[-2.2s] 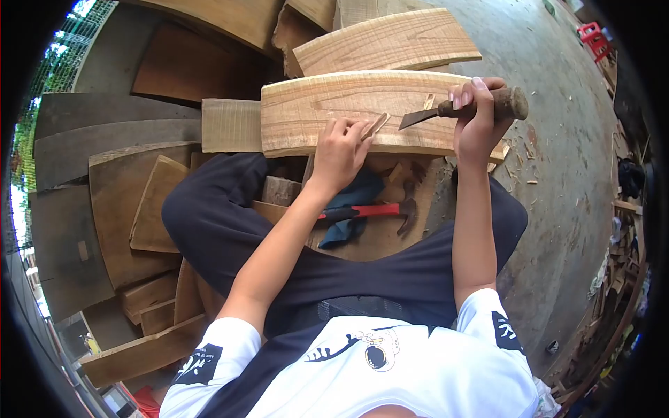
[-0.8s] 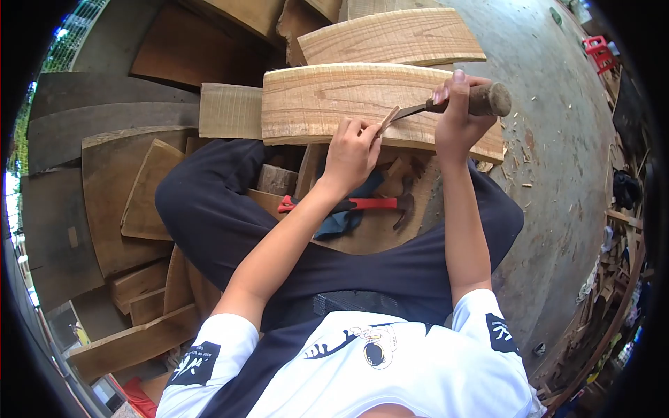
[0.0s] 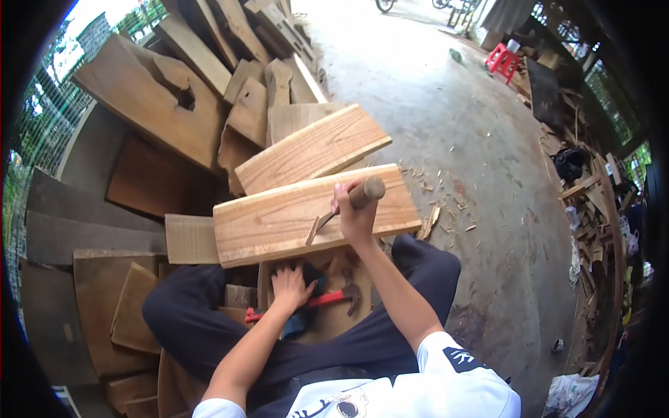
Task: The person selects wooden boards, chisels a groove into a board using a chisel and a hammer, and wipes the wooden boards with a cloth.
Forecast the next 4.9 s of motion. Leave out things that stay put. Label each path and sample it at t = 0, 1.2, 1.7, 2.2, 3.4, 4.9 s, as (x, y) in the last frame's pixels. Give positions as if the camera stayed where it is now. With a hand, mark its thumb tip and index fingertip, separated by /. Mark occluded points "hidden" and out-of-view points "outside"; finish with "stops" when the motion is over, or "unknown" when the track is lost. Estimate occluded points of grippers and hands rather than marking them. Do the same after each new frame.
wooden-handled chisel: (346, 205) (351, 245) (362, 235) (335, 244) (314, 315) (324, 302)
teal cloth: (303, 296) (293, 287) (253, 272) (208, 258) (309, 208) (294, 197)
left hand: (315, 283)/(298, 261) (294, 298)/(295, 290) (268, 272)/(262, 276) (224, 238)/(227, 238) (325, 250)/(338, 227) (280, 206)/(277, 189)
right hand: (336, 187)/(344, 191) (352, 257)/(358, 244) (363, 242)/(369, 230) (338, 254)/(342, 243) (315, 324)/(308, 317) (296, 205)/(317, 186)

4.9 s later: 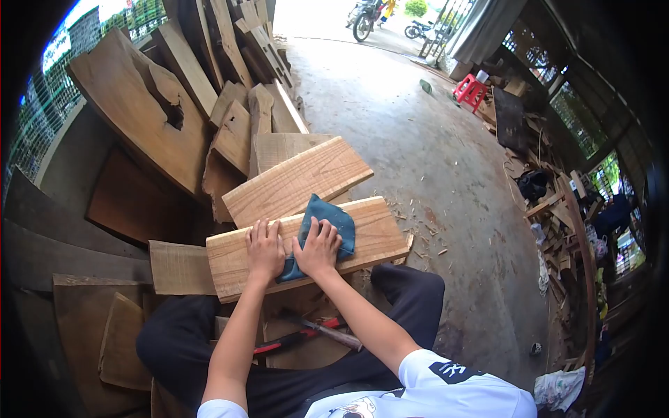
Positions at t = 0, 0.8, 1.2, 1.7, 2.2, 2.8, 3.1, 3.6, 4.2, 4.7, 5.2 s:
teal cloth: (323, 234) (385, 230) (320, 243) (326, 236) (385, 226) (383, 237) (359, 239) (381, 221) (374, 217) (304, 241) (263, 243)
right hand: (296, 238)/(316, 219) (383, 217)/(389, 217) (307, 237)/(314, 234) (316, 226)/(321, 226) (393, 214)/(395, 213) (377, 229)/(380, 225) (346, 232)/(351, 227) (379, 207)/(382, 209) (373, 204)/(375, 208) (332, 201)/(329, 199) (328, 217)/(329, 210)

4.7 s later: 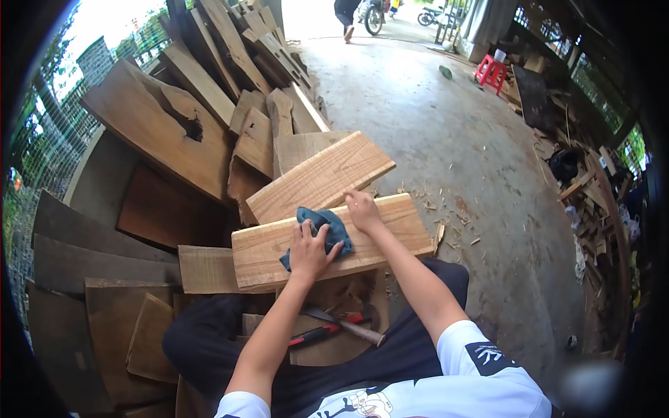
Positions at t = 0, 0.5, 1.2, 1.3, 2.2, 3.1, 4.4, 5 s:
teal cloth: (321, 236) (282, 241) (288, 258) (238, 245) (302, 256) (296, 242) (257, 230) (275, 245)
left hand: (338, 244)/(326, 225) (285, 239)/(283, 246) (288, 260)/(282, 263) (241, 245)/(239, 253) (306, 260)/(298, 261) (298, 241)/(292, 247) (261, 226)/(260, 232) (280, 243)/(275, 249)
right hand: (347, 195)/(345, 193) (345, 211)/(347, 205) stops

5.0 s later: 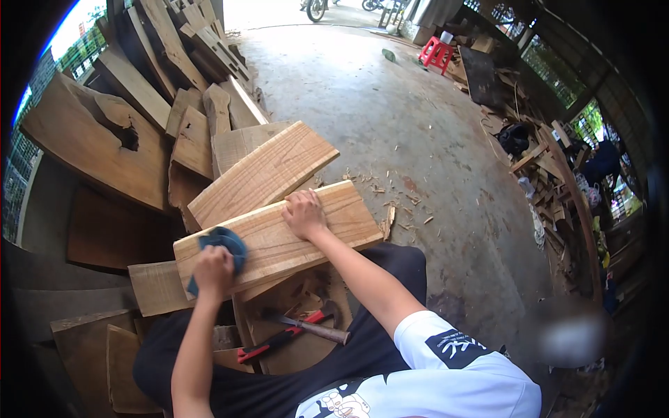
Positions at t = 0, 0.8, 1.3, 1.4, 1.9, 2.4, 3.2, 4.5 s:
teal cloth: (221, 254) (228, 258) (232, 259) (231, 257) (228, 256) (262, 244) (293, 235) (370, 217)
left hand: (225, 252)/(222, 258) (229, 252)/(225, 261) (230, 252)/(227, 260) (231, 252)/(228, 260) (231, 252)/(228, 261) (266, 248)/(257, 237) (243, 231)/(232, 220) (199, 280)/(186, 275)
right hand: (284, 207)/(289, 199) (277, 228)/(280, 147) (443, 377)/(549, 185) (469, 323)/(547, 133) (310, 403)/(301, 240) (235, 265)/(235, 235) (291, 241)/(287, 235) (373, 211)/(381, 213)

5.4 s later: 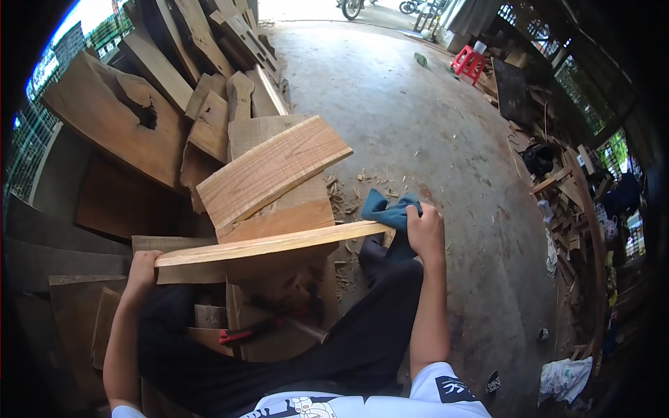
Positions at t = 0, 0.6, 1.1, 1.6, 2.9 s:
teal cloth: (390, 213) (382, 174) (354, 165) (287, 220) (244, 208)
light wooden board with pale edges: (277, 245) (272, 216) (268, 231) (274, 232) (268, 228)
left hand: (155, 255)/(158, 261) (155, 220)/(158, 229) (166, 220)/(169, 242) (174, 218)/(177, 237) (176, 214)/(176, 230)
right hand: (411, 204)/(414, 213) (407, 161)/(401, 169) (370, 153)/(375, 162) (272, 222)/(287, 209) (229, 215)/(239, 201)

